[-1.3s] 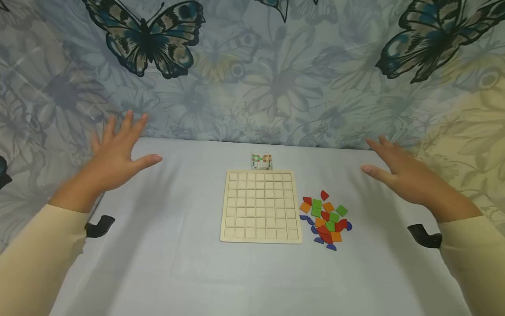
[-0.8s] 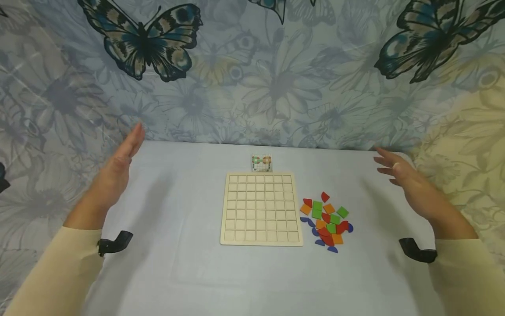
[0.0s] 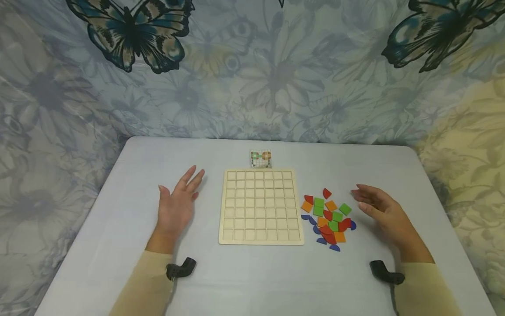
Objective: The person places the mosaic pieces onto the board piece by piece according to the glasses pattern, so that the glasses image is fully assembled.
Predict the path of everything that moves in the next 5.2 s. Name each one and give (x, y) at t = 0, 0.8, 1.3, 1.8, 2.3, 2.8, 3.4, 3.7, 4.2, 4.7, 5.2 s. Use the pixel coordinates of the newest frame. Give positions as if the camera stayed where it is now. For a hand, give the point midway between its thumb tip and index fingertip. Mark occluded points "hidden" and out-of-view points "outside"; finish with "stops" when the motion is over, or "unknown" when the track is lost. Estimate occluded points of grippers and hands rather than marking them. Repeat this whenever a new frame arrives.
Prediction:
green square tile: (345, 209) (345, 209) (345, 208) (346, 205) (341, 198) (320, 188) (292, 177) (285, 176) (279, 183) stops
right hand: (366, 195) (351, 207) (352, 209) (355, 206) (351, 195) (329, 185) (301, 174) (294, 173) (287, 180) (286, 181) (285, 175)

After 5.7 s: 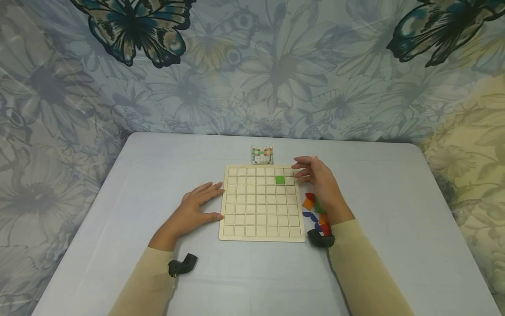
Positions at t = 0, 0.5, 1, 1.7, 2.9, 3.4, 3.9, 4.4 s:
red quarter-circle tile: (329, 190) (329, 190) (329, 190) (329, 190) (326, 183) (330, 185) (339, 192) (340, 188)
right hand: (310, 158) (342, 151) (359, 157) (335, 184) (334, 185) (335, 185) (345, 189) (345, 191)

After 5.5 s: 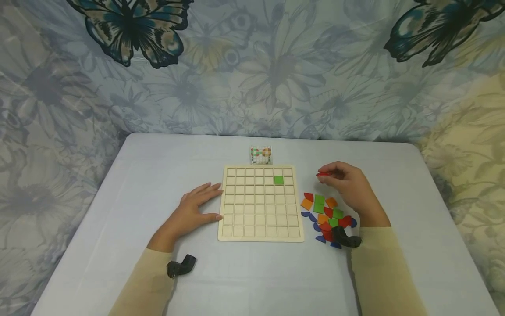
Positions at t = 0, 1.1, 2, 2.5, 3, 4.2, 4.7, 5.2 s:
red quarter-circle tile: (323, 174) (276, 177) (269, 180) stops
right hand: (327, 175) (284, 174) (277, 177) (277, 177) (278, 165) (331, 165) (316, 189) (316, 193)

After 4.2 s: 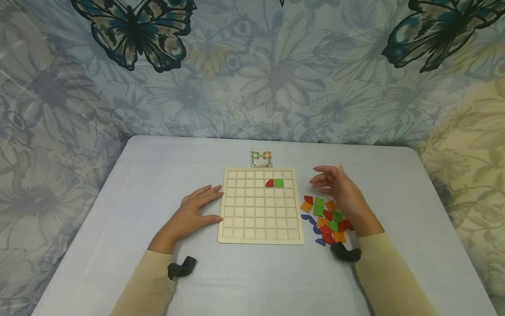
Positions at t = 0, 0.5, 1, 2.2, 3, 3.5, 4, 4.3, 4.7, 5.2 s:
red quarter-circle tile: (309, 199) (309, 199) (309, 194) (308, 194) (311, 193) (314, 190) (313, 190) (314, 190) (317, 185) (309, 181)
right hand: (330, 168) (315, 192) (316, 195) (318, 196) (317, 196) (319, 191) (320, 192) (319, 190) (320, 185) (314, 181)

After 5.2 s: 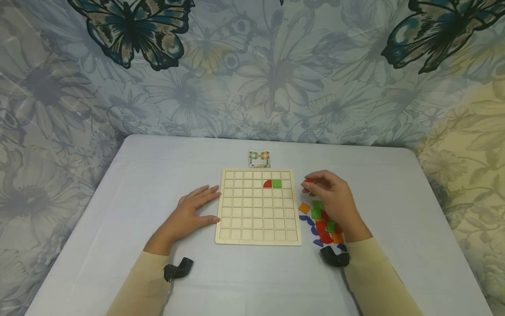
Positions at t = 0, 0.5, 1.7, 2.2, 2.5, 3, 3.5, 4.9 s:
red quarter-circle tile: (308, 182) (297, 176) (290, 176) (287, 181) stops
right hand: (312, 182) (305, 174) (298, 174) (295, 180) (293, 183) (295, 181) (295, 182) (344, 166)

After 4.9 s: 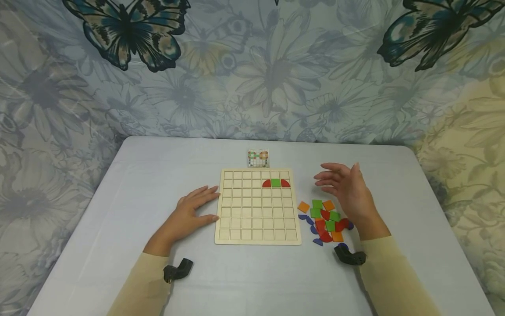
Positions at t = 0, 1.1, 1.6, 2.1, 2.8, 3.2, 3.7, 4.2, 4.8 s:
orange square tile: (329, 205) (331, 204) (332, 202) (332, 203) (325, 201) (312, 203) (294, 200) (281, 201) (277, 202)
right hand: (342, 164) (337, 202) (340, 204) (340, 203) (332, 198) (320, 200) (302, 198) (288, 198) (283, 200)

